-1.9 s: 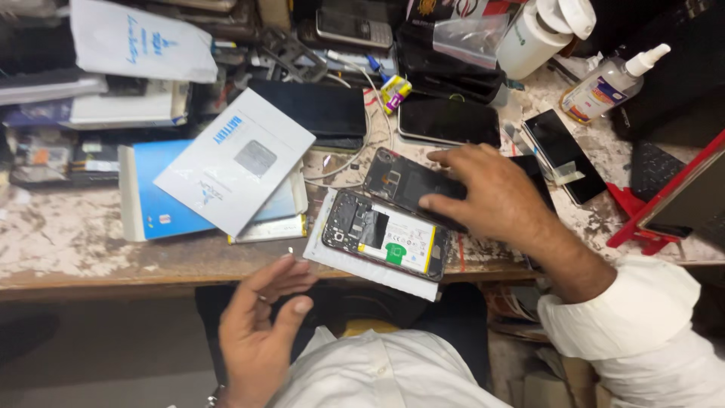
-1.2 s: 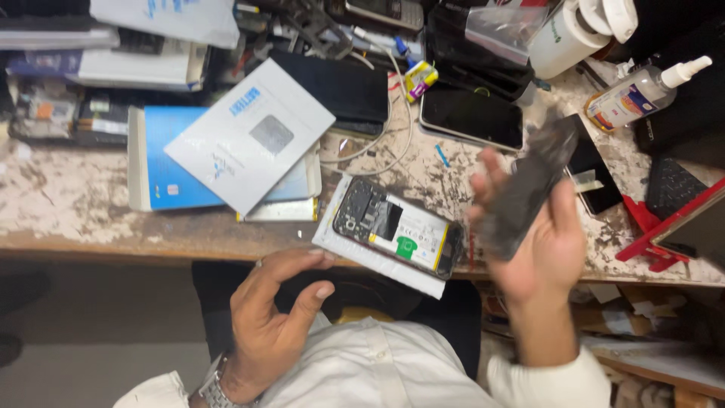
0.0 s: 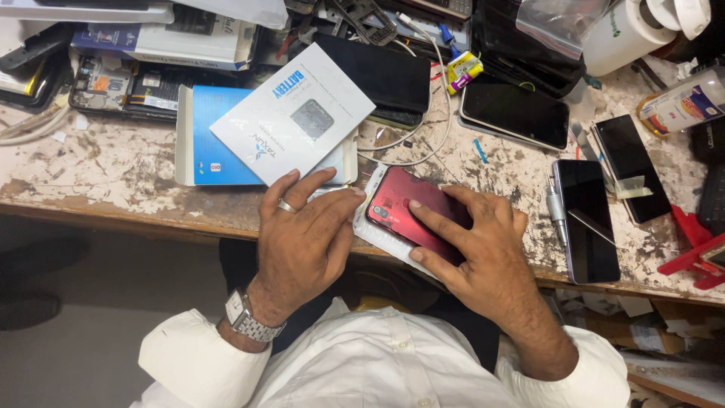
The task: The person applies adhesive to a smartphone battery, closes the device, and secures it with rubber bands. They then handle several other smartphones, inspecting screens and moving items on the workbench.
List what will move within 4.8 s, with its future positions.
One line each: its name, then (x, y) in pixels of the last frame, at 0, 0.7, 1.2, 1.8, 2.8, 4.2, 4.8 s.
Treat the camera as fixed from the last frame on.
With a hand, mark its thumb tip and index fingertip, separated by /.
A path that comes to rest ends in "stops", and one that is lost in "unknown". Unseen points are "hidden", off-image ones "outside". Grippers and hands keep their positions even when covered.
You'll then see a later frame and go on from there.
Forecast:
smartphone with exposed battery, later closed: (421, 219) (421, 219) (421, 219) (442, 232) (463, 203) (479, 218) (475, 207)
red Vivo phone back cover: (421, 213) (429, 210) (432, 212) (450, 231) (475, 210) (487, 226) (483, 216)
left hand: (346, 219)/(359, 196) (377, 216)/(380, 194) (380, 217)/(381, 196) (400, 241)/(390, 197) (452, 233)/(466, 213) (449, 225)/(471, 215) (461, 258)/(473, 220)
right hand: (411, 259)/(415, 208) (416, 256)/(415, 207) (438, 238)/(446, 184) (454, 219)/(450, 199) (529, 224)/(501, 202) (509, 246)/(500, 204) (488, 243)/(481, 202)

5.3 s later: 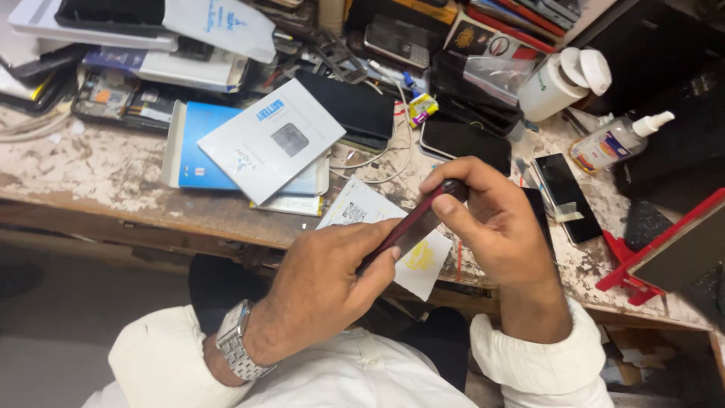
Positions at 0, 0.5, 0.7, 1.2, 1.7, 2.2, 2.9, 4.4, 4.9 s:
smartphone with exposed battery, later closed: (410, 230) (409, 252) (402, 223) (408, 222) (405, 233) (394, 236) (388, 257) (381, 208) (369, 176)
red Vivo phone back cover: (412, 230) (425, 246) (417, 223) (430, 227) (423, 245) (405, 249) (402, 268) (402, 210) (394, 178)
left hand: (393, 255)/(401, 225) (403, 288)/(426, 220) (404, 269)/(412, 196) (414, 278)/(397, 185) (406, 256)/(409, 201) (391, 261)/(400, 213) (384, 276)/(399, 229) (379, 231)/(376, 180) (379, 210)/(364, 153)
right hand: (433, 199)/(426, 184) (462, 213)/(450, 193) (428, 232)/(454, 151) (415, 255)/(456, 165) (422, 263)/(458, 148) (417, 248)/(434, 162) (456, 218)/(425, 205) (396, 237)/(411, 151) (404, 259)/(401, 238)

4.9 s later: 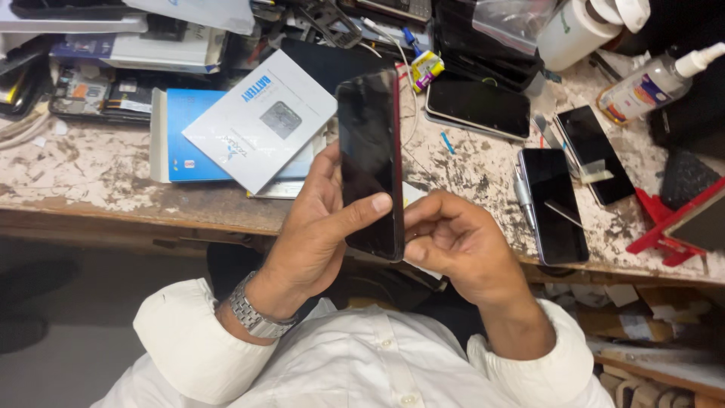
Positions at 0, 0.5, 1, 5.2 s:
smartphone with exposed battery, later closed: (370, 164) (347, 152) (377, 161) (510, 125)
red Vivo phone back cover: (398, 164) (372, 149) hidden hidden
left hand: (383, 203)/(363, 137) (367, 186)/(325, 137) (369, 186)/(371, 154) (140, 41)/outside
right hand: (415, 251)/(411, 227) (391, 241)/(400, 219) (424, 226)/(424, 207) (520, 163)/(504, 145)

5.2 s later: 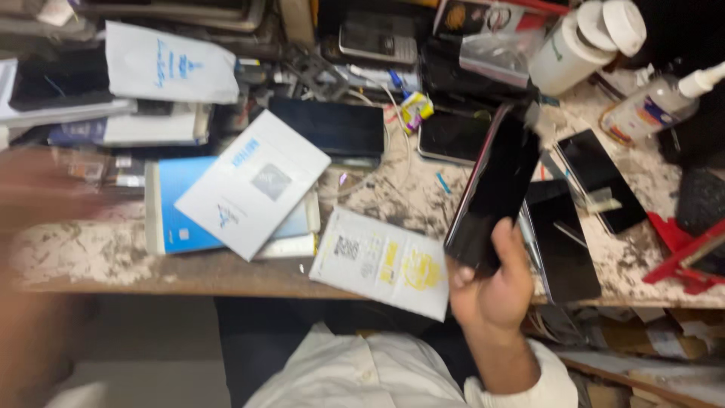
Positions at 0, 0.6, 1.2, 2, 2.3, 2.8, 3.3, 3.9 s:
smartphone with exposed battery, later closed: (494, 187) (534, 259) (337, 264) (316, 271) (327, 295) (88, 180) (183, 167) (338, 328)
pink rubber band: hidden (450, 232) (437, 200) (400, 325) (392, 312) (164, 196) (138, 207) (369, 379)
left hand: (79, 203)/(68, 164) (388, 239)/(409, 202) (332, 252)/(338, 217) (318, 270)/(318, 222) (327, 298)/(332, 262) (46, 185)/(38, 119) (65, 146)/(117, 59) (324, 341)/(311, 298)
right hand: (508, 227)/(489, 207) (536, 295)/(528, 267) (445, 214)/(446, 204) (426, 313)/(422, 291) (376, 338)/(452, 238) (372, 348)/(375, 340) (529, 361)/(480, 278) outside/(389, 312)

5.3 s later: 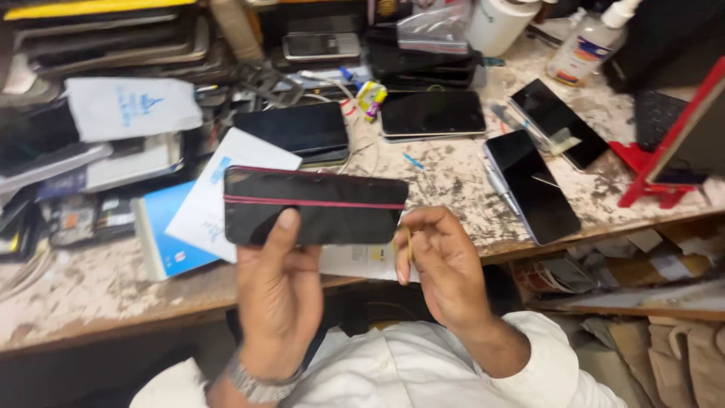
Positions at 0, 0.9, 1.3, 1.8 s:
smartphone with exposed battery, later closed: (315, 207) (329, 240) (304, 193) (224, 102)
pink rubber band: (315, 204) (314, 227) (284, 186) (215, 142)
yellow-green rubber band: (408, 247) (422, 186) (327, 172) (231, 97)
left hand: (287, 217)/(260, 187) (332, 238)/(312, 190) (301, 180)/(282, 143) (145, 80)/(150, 23)
right hand: (419, 240)/(413, 223) (435, 189)/(424, 148) (382, 241)/(384, 175) (557, 248)/(521, 205)

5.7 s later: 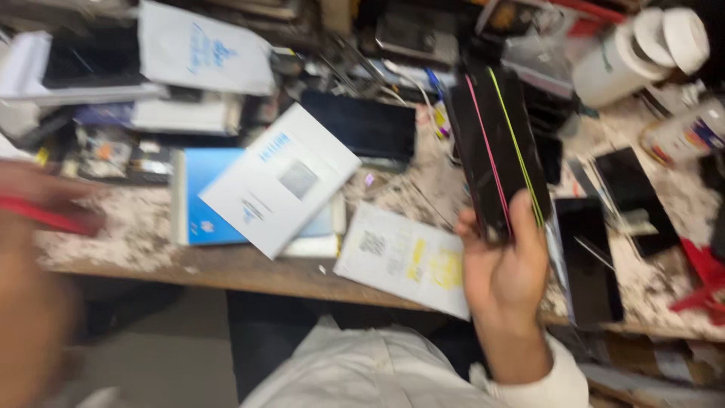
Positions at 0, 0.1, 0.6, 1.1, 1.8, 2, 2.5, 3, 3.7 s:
smartphone with exposed battery, later closed: (498, 153) (508, 158) (439, 250) (423, 260) (423, 260) (423, 260) (434, 274) (438, 261) (439, 295)
pink rubber band: (487, 153) (499, 161) (437, 263) (427, 273) (427, 273) (427, 273) (461, 305) (483, 293) hidden
yellow-green rubber band: (513, 142) (528, 151) (450, 242) (452, 278) (452, 278) (452, 278) (483, 305) (505, 302) (476, 363)
red rubber band: hidden (230, 269) (413, 311) (445, 341) (586, 317) (610, 302) (526, 339) (463, 307) (493, 368)
red rubber band: hidden (229, 268) (411, 308) (432, 334) (499, 309) (482, 257) (479, 246) stops
right hand: (525, 204)/(504, 189) (552, 210)/(527, 196) (469, 278)/(491, 249) (457, 355)/(457, 354) (604, 327)/(591, 321) (606, 322)/(608, 297) (485, 357)/(558, 293) (496, 357)/(500, 334) outside/(495, 402)

